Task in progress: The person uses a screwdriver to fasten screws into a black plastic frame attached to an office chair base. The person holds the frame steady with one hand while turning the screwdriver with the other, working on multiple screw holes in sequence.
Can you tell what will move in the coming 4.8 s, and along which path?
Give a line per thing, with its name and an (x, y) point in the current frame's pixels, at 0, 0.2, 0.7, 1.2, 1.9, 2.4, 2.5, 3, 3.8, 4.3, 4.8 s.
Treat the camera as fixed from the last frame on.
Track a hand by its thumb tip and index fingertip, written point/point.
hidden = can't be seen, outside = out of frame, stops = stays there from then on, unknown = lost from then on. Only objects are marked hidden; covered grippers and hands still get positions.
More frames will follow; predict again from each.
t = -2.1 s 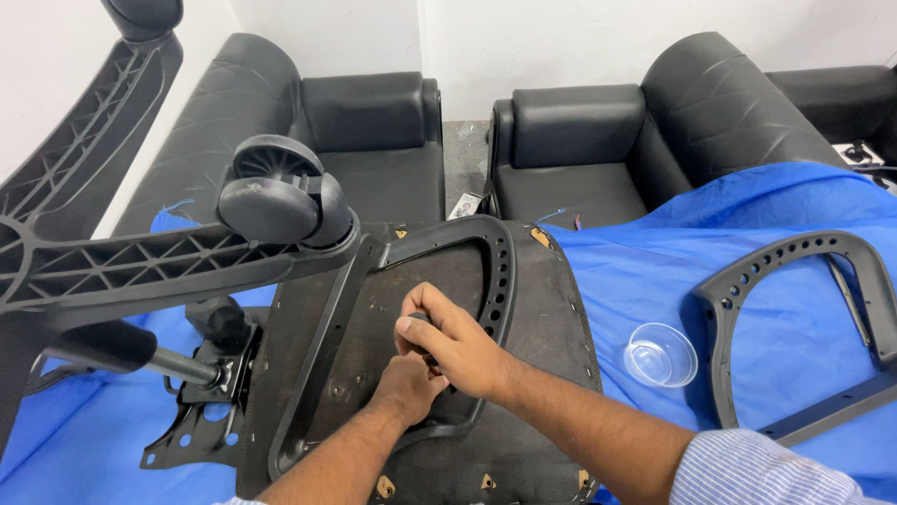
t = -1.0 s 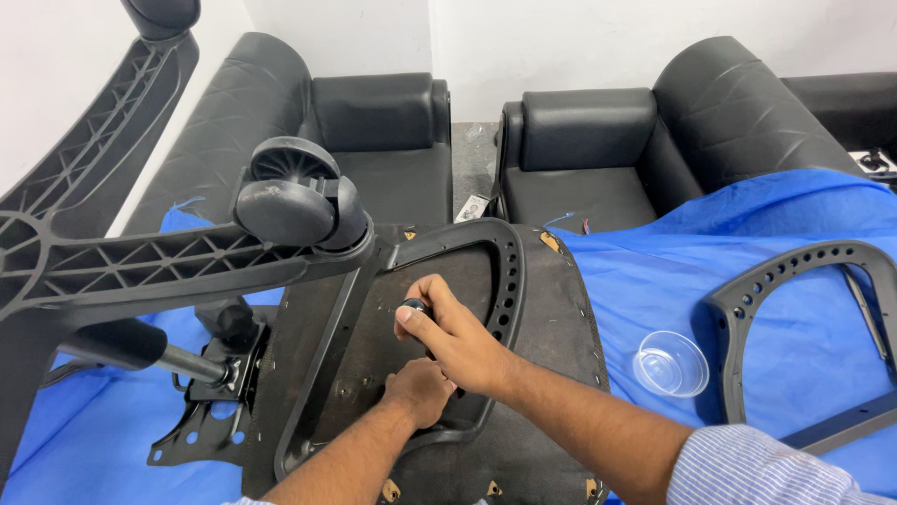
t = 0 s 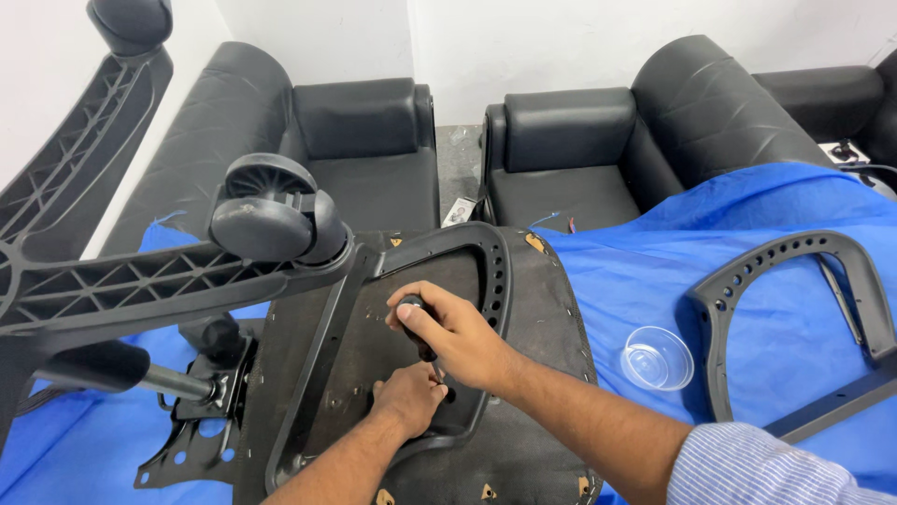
black-handled screwdriver: (418, 327) (434, 321) (432, 320) (436, 318) (461, 291) (450, 308) (449, 313) (461, 314) (450, 324) (441, 329) (426, 336)
black plastic armrest frame: (495, 299) (495, 299) (492, 296) (497, 290) (480, 344) (469, 349) (467, 353) (471, 345) (464, 344) (456, 359) (480, 299)
left hand: (445, 388)/(440, 385) (445, 389)/(436, 387) (437, 392)/(429, 392) (429, 379)/(417, 375) (436, 381)/(432, 388) (431, 376)/(430, 381) (432, 375)/(430, 379) (439, 387)/(434, 374) (434, 384)/(432, 380) (434, 384)/(428, 375) (436, 391)/(426, 388)
right hand: (405, 311)/(395, 311) (407, 305)/(406, 288) (402, 327)/(407, 314) (411, 328)/(416, 310) (437, 296)/(444, 276) (442, 284)/(445, 262) (438, 295)/(441, 271) (457, 293)/(463, 259) (445, 303)/(453, 274) (426, 334)/(430, 285) (412, 356)/(404, 288)

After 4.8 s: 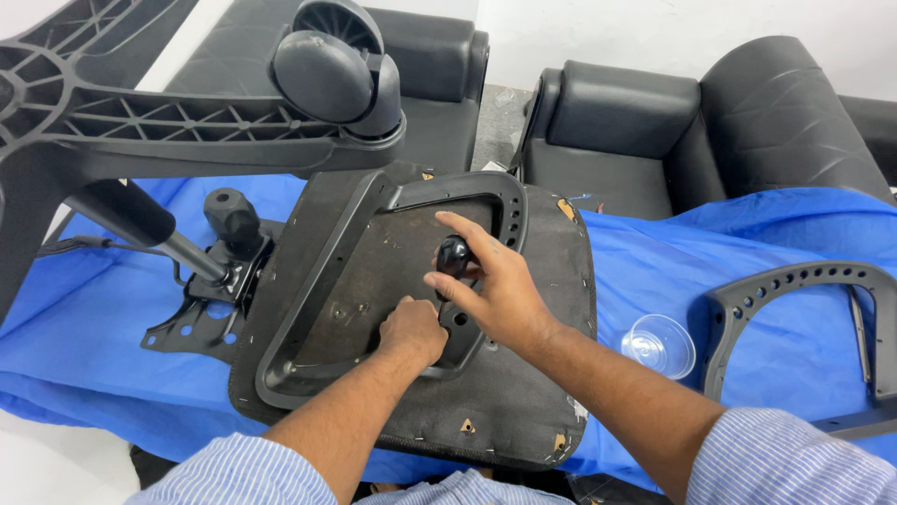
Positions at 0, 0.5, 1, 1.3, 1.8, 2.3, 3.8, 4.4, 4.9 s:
right hand: (432, 283)/(439, 217) (441, 280)/(438, 233) (440, 256)/(433, 233) (434, 256)/(429, 249) (451, 240)/(434, 253) (451, 238)/(433, 245) (447, 248)/(429, 232) (427, 267)/(433, 228) (426, 277)/(424, 238)

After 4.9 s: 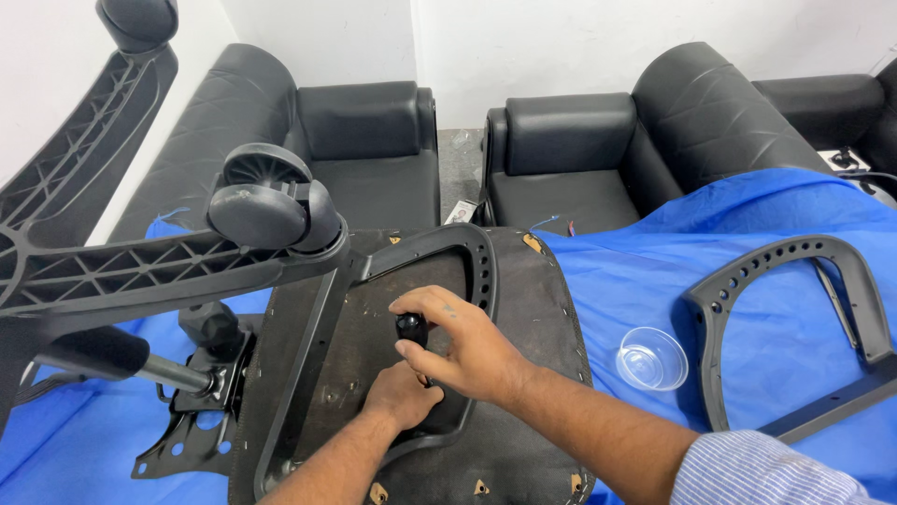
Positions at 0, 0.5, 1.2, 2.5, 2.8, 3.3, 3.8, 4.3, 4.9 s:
black-handled screwdriver: (412, 334) (416, 326) (414, 330) (419, 318) (417, 320) (423, 316) (423, 322) (445, 313) (457, 296)
black plastic armrest frame: (485, 296) (482, 289) (483, 290) (483, 289) (482, 290) (483, 287) (483, 287) (484, 263) (468, 340)
left hand: (438, 393)/(427, 385) (430, 384)/(423, 381) (432, 388)/(422, 386) (422, 387)/(415, 386) (426, 388)/(416, 384) (423, 384)/(417, 383) (425, 385)/(416, 385) (429, 380)/(421, 379) (425, 380)/(410, 378)
right hand: (402, 348)/(392, 309) (403, 336)/(392, 293) (397, 345)/(396, 308) (411, 328)/(400, 285) (408, 330)/(397, 288) (418, 327)/(410, 284) (412, 334)/(407, 291) (440, 312)/(440, 272) (459, 286)/(462, 244)

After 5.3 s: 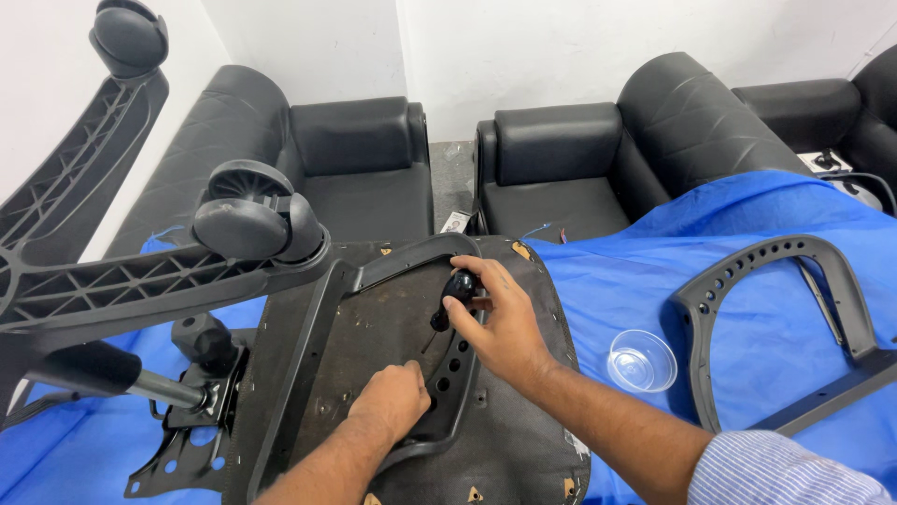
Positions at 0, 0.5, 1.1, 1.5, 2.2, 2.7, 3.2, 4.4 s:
black-handled screwdriver: (447, 307) (447, 310) (444, 312) (444, 319) (437, 350) (423, 361) stops
black plastic armrest frame: (461, 346) (459, 346) (458, 345) (458, 357) (471, 312) stops
left hand: (418, 388)/(413, 388) (424, 387)/(406, 396) (422, 388)/(417, 391) (422, 389)/(411, 391) (434, 394)/(427, 406) (426, 392)/(421, 384) stops
right hand: (448, 302)/(450, 261) (450, 306)/(453, 264) (446, 308)/(448, 267) (444, 324)/(453, 297) (468, 380)/(449, 341) (455, 396)/(454, 354) (456, 391)/(451, 354) (457, 388)/(452, 355)

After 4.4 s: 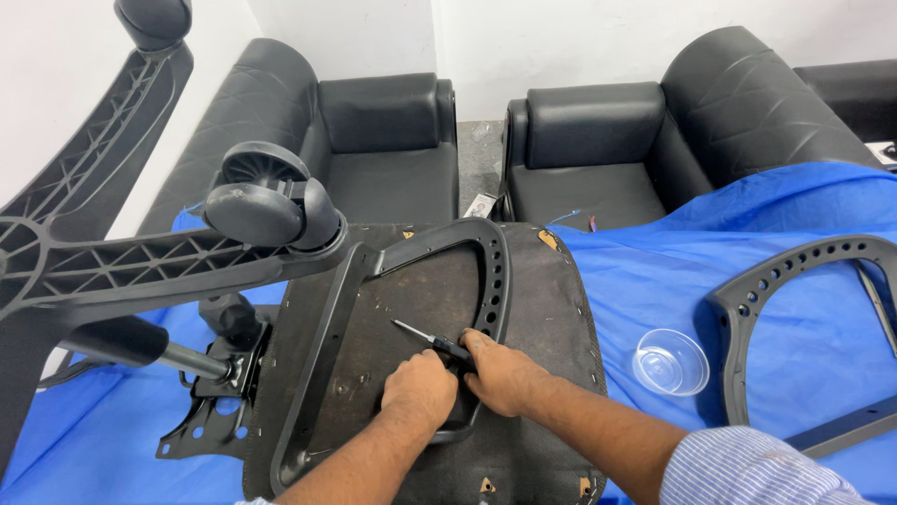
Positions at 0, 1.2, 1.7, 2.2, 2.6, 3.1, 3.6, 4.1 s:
black-handled screwdriver: (443, 345) (441, 343) (444, 344) (443, 344) (444, 343) (440, 339) (410, 320) (384, 338)
left hand: (445, 374)/(429, 373) (444, 375)/(432, 373) (445, 377)/(431, 373) (443, 373)/(431, 369) (445, 380)/(432, 370) (436, 363)/(420, 370) (412, 370)/(406, 378) (356, 388)/(352, 390)
right hand: (471, 379)/(467, 345) (469, 380)/(465, 346) (469, 380)/(467, 347) (470, 380)/(468, 344) (472, 379)/(469, 345) (464, 372)/(466, 348) (455, 353)/(436, 318) (389, 387)/(382, 367)

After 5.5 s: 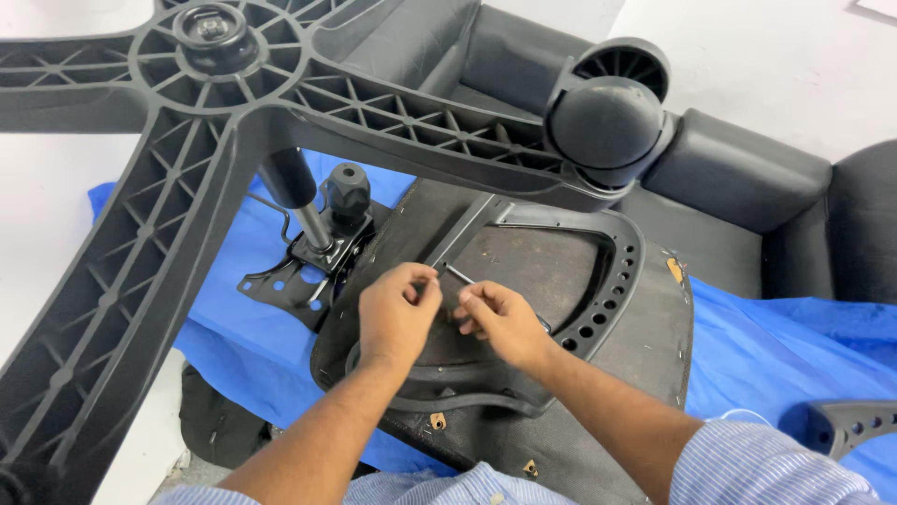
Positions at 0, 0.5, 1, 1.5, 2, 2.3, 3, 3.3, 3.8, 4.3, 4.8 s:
black plastic armrest frame: (603, 311) (603, 311) (603, 311) (632, 293) (633, 279) (633, 279) (632, 283) (626, 299) (600, 309) (617, 300) (611, 296)
small screw: (436, 276) (542, 314) (607, 327) (682, 365) (755, 402) (792, 408) hidden hidden hidden hidden hidden
left hand: (433, 282)/(428, 275) (543, 319)/(532, 309) (607, 332)/(600, 316) (635, 342)/(632, 323) (639, 347)/(640, 328) (638, 349)/(638, 329) (542, 341)/(532, 314) (512, 341)/(502, 310) (485, 360)/(473, 331) (460, 354)/(459, 345) (477, 373)/(456, 371)
right hand: (466, 299)/(459, 302) (549, 315)/(542, 318) (616, 324)/(611, 329) (682, 330)/(674, 335) (758, 378)/(750, 389) (788, 394)/(789, 403) (589, 315)/(596, 305) (543, 330)/(554, 300) (520, 350)/(523, 309) (535, 330)/(540, 305) (544, 326)/(554, 303)

